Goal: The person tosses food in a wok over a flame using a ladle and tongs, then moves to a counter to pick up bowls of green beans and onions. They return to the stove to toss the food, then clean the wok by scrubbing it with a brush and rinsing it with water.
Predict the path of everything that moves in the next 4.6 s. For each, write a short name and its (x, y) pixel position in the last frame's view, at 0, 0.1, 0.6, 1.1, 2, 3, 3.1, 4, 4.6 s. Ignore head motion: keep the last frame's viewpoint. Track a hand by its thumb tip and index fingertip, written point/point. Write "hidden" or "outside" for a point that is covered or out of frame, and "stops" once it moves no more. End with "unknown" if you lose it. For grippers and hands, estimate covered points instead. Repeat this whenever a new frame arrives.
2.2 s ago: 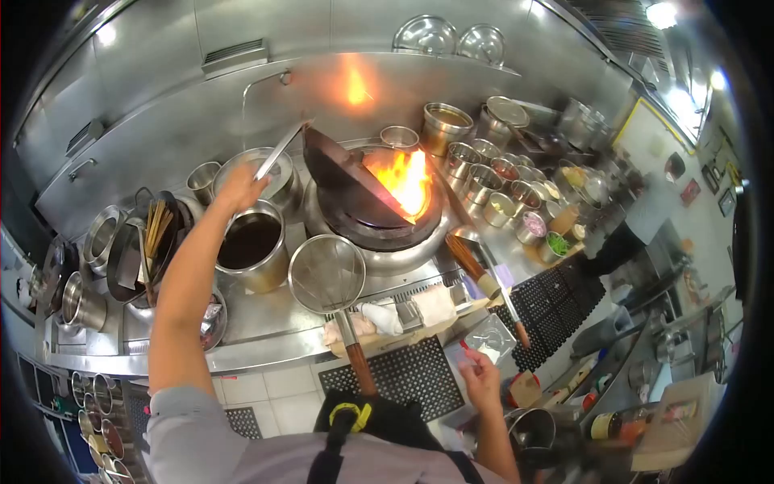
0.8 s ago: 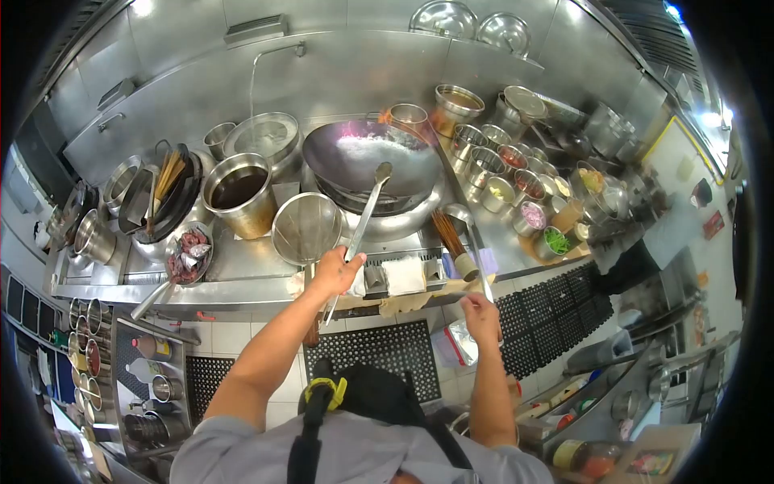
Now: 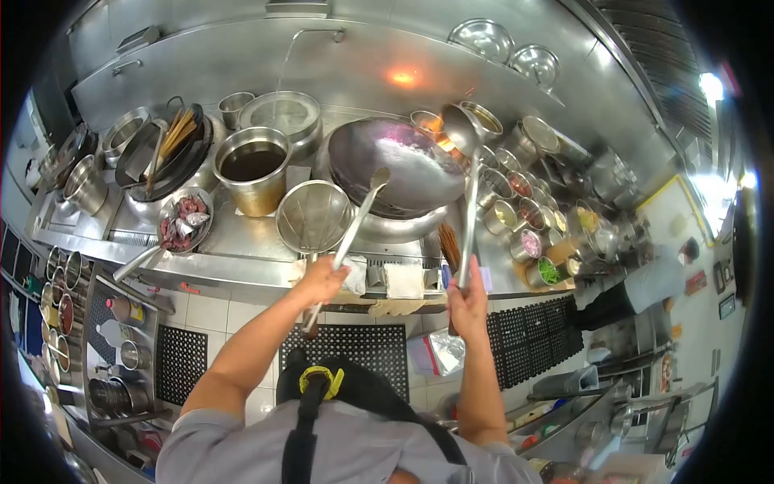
black wok: (397, 162) (391, 160) (380, 154) (386, 160) (379, 147) (416, 164) (416, 164) (413, 166) (384, 155)
long metal tongs: (346, 244) (353, 242) (351, 246) (346, 247) (336, 240) (339, 252) (335, 247) (372, 231) (336, 230)
steel ladle with wooden handle: (469, 215) (441, 195) (388, 158) (387, 155) (436, 144) (498, 295) (497, 293) (494, 280) (488, 208)
left hand: (347, 268)/(340, 269) (360, 266)/(353, 274) (355, 270)/(357, 273) (346, 276)/(351, 276) (331, 257)/(333, 256) (313, 281)/(303, 266) (310, 276)/(299, 258) (358, 253)/(354, 248) (324, 262)/(319, 258)
right hand: (452, 291)/(473, 259) (431, 274)/(450, 240) (402, 197)/(394, 165) (409, 179)/(390, 157) (428, 176)/(437, 149) (477, 353)/(493, 336) (476, 352)/(492, 334) (473, 350)/(487, 330) (472, 283)/(490, 256)

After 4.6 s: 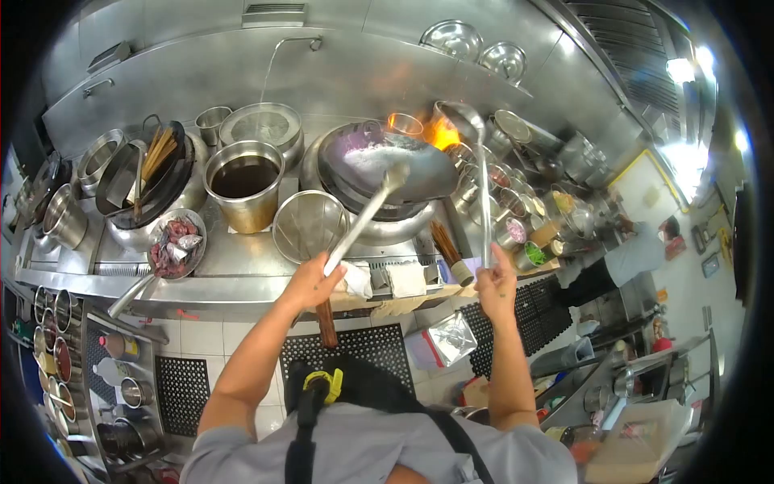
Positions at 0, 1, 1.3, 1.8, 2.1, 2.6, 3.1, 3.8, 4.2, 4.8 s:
black wok: (392, 162) (455, 174) (445, 173) (390, 166) (380, 163) (377, 161) (413, 157) (368, 161) (350, 155) (369, 149)
long metal tongs: (351, 238) (428, 257) (474, 264) (444, 264) (424, 233) (385, 253) (384, 251) (281, 228) (270, 171) (290, 114)
steel ladle with wooden handle: (485, 203) (474, 273) (475, 280) (475, 280) (475, 280) (475, 280) (470, 269) (466, 215) (426, 222) (439, 189)
left hand: (344, 270)/(335, 267) (435, 269)/(428, 279) (478, 283)/(472, 286) (350, 303)/(353, 295) (311, 306)/(318, 301) (377, 264)/(368, 261) (395, 250)/(388, 263) (287, 210)/(288, 224) (276, 152)/(277, 164) (304, 97)/(305, 104)
right hand: (482, 272)/(493, 246) (486, 315)/(491, 300) (473, 303)/(461, 296) (452, 268)/(438, 275) (414, 241)/(410, 253) (368, 273)/(375, 278) (479, 309)/(487, 302) (459, 279)/(473, 253) (450, 274)/(445, 243) (482, 221)/(458, 197)

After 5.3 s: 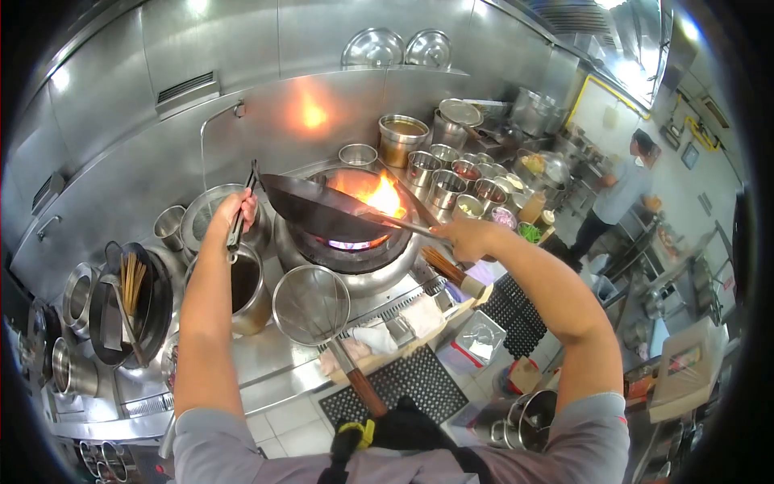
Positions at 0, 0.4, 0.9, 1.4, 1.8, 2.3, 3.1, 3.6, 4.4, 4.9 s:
black wok: (329, 207) (337, 216) (324, 216) (320, 206) (315, 207) (316, 211) (314, 206) (320, 209) (339, 215) (354, 219)
long metal tongs: (243, 208) (239, 198) (226, 205) (230, 191) (225, 190) (223, 191) (222, 187) (212, 201) (224, 264) (256, 308)
steel ladle with wooden handle: (417, 229) (430, 237) (407, 231) (396, 215) (393, 212) (393, 211) (387, 197) (433, 185) (455, 225) (436, 214)
left hand: (248, 187)/(251, 197) (244, 182)/(247, 193) (235, 190)/(236, 197) (239, 173)/(238, 182) (236, 176)/(237, 181) (233, 176)/(234, 183) (235, 178)/(234, 183) (221, 196)/(221, 203) (235, 270)/(234, 266) (270, 316)/(264, 293)
right hand: (463, 252)/(433, 231) (464, 258)/(433, 237) (456, 257)/(428, 236) (448, 231)/(418, 216) (445, 226)/(413, 214) (443, 225)/(414, 216) (433, 211)/(406, 192) (490, 219)/(465, 186) (473, 264)/(472, 235) (449, 243)/(447, 221)

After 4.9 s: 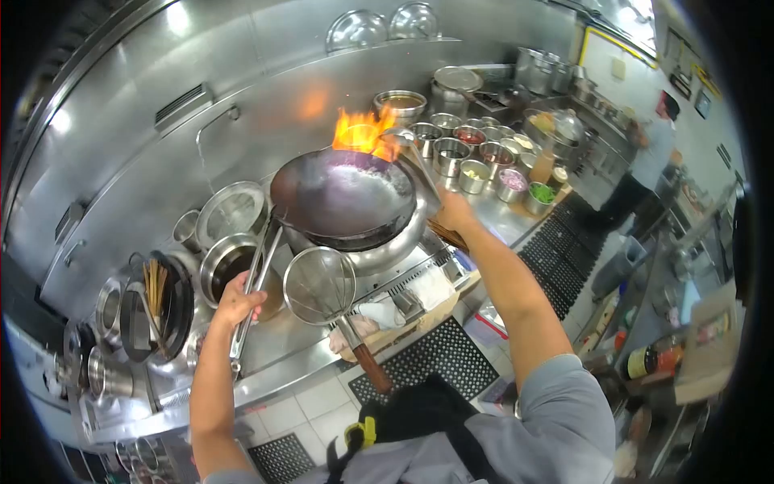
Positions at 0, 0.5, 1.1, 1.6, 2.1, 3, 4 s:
black wok: (343, 196) (347, 191) (351, 201) (374, 181) (395, 173) (389, 172) (376, 170)
long metal tongs: (253, 290) (294, 343) (321, 370) (439, 297) (463, 255) (420, 296) (332, 253)
steel ladle with wooden handle: (429, 181) (426, 155) (460, 201) (476, 191) (479, 188) (475, 190) (470, 193)
left hand: (265, 296)/(261, 275) (313, 363)/(297, 347) (340, 390)/(334, 384) (457, 305)/(450, 311) (472, 244)/(472, 253) (431, 288)/(420, 284) (339, 244)/(341, 252)
right hand: (443, 208)/(440, 186) (450, 183)/(440, 161) (491, 247)/(486, 215) (499, 228)/(496, 213) (498, 219)/(492, 209) (502, 231)/(498, 212) (491, 231)/(489, 214)

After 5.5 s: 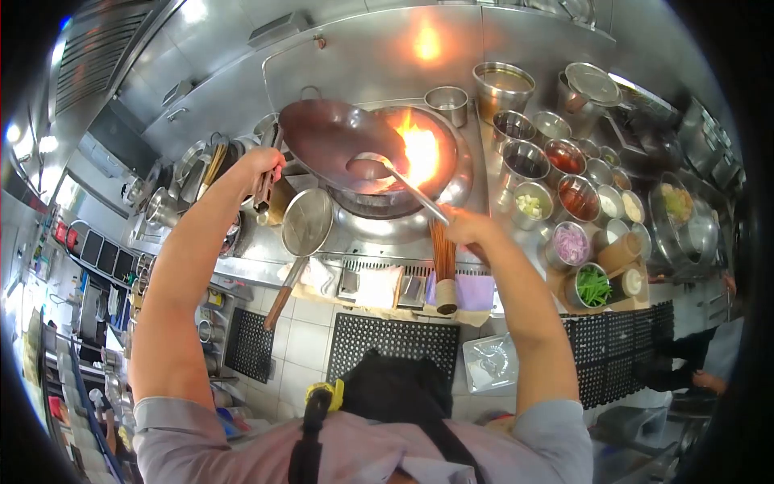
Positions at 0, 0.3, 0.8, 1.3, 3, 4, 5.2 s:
long metal tongs: (269, 167) (264, 165) (248, 192) (255, 229) hidden hidden hidden
steel ladle with wooden handle: (420, 197) (418, 197) (442, 217) (469, 292) (486, 297) hidden hidden
left hand: (286, 161)/(275, 169) (280, 159)/(273, 164) (266, 170)/(260, 180) (282, 235)/(277, 228) (268, 410)/(268, 408) (236, 410)/(239, 412) (178, 382)/(179, 384)
right hand: (453, 228)/(441, 210) (452, 230)/(438, 213) (449, 271)/(455, 238) (462, 352)/(479, 332) (497, 360)/(500, 352) (223, 348)/(223, 338) (220, 306)/(222, 308)

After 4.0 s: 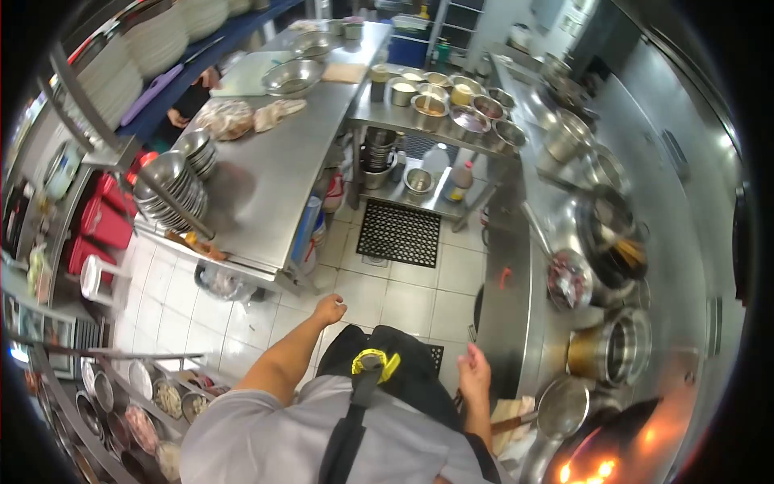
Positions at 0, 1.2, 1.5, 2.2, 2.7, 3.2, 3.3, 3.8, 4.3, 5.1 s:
left hand: (345, 308)/(341, 303) (366, 192)/(360, 188) (349, 119)/(346, 112) (338, 110)/(332, 102) (337, 111)/(330, 103) (338, 109)/(331, 101) (338, 108)/(331, 101) (338, 109)/(333, 101) (355, 55)/(352, 49) (345, 30)/(342, 34)
right hand: (460, 360)/(470, 346) (476, 251)/(473, 255) (472, 262)/(473, 269) (455, 255)/(458, 259) (448, 241)/(450, 244) (447, 245)/(450, 249) (447, 244)/(450, 247) (455, 246)/(455, 250) (473, 215)/(472, 219) (477, 191)/(474, 200)

